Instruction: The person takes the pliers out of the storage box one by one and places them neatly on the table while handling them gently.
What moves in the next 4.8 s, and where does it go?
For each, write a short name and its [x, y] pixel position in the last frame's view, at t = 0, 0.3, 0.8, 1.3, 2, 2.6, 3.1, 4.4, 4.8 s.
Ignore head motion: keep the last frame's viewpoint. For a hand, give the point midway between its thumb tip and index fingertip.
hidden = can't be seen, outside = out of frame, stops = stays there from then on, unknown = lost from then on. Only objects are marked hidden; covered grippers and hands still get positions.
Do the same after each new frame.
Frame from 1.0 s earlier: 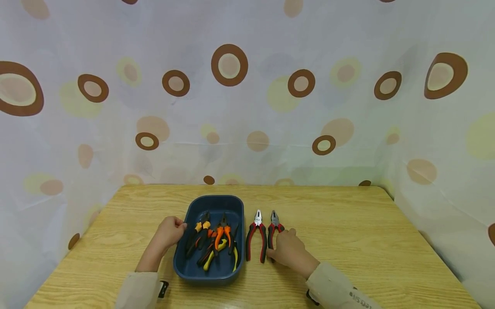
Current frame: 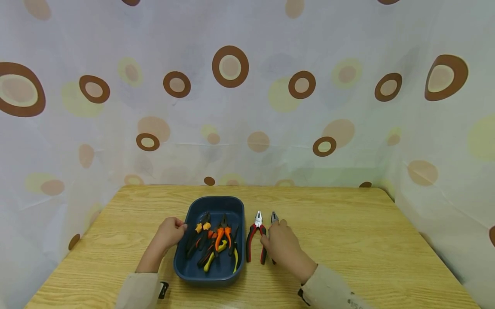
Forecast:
orange and black needle-nose pliers: [224, 233] [224, 233] [224, 233] [224, 233] [223, 232] [222, 231] [221, 231] [231, 222] [254, 220]
right hand: [273, 231] [260, 223] [237, 224] [226, 229] [219, 237] [219, 239] [218, 238] [227, 223] [248, 220]

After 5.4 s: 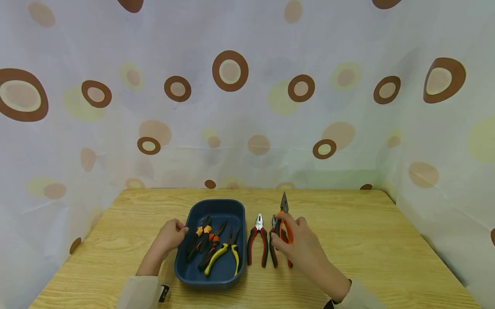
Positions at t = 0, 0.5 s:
orange and black needle-nose pliers: [285, 222] [302, 223]
right hand: [278, 222] [293, 223]

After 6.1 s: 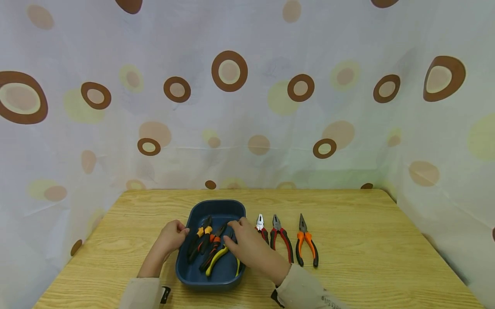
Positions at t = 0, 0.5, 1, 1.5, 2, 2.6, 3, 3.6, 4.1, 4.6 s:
yellow-handled needle-nose pliers: [225, 250] [225, 250] [227, 247] [227, 247] [227, 247] [227, 245] [225, 245] [222, 242] [222, 235] [231, 228]
right hand: [232, 228] [222, 248] [222, 253] [219, 254] [218, 257] [217, 255] [215, 254] [212, 249] [211, 241] [218, 236]

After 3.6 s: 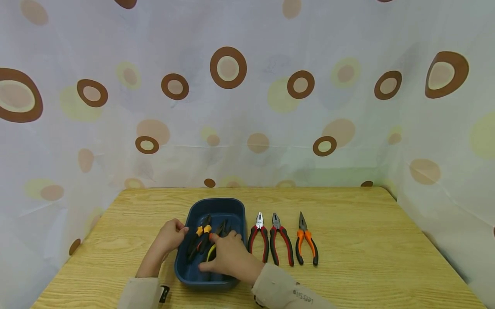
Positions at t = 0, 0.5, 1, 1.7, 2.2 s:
yellow-handled needle-nose pliers: [221, 242] [221, 235] [230, 228] [263, 225] [293, 223]
right hand: [211, 248] [210, 240] [218, 235] [252, 233] [281, 228]

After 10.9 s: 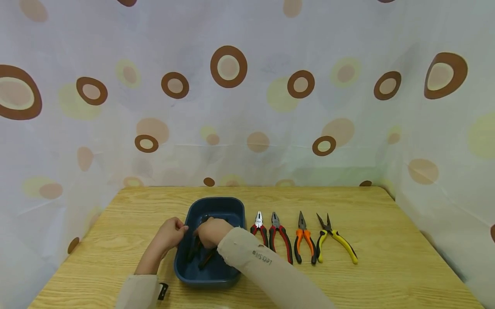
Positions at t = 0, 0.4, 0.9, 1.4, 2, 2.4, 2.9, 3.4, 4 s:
black combination pliers with yellow collars: [200, 235] [199, 236] [199, 235] [200, 233] [209, 223] [212, 220] [224, 218] [238, 219] [267, 221]
right hand: [207, 234] [205, 236] [206, 238] [203, 240] [208, 234] [210, 232] [222, 229] [235, 228] [263, 227]

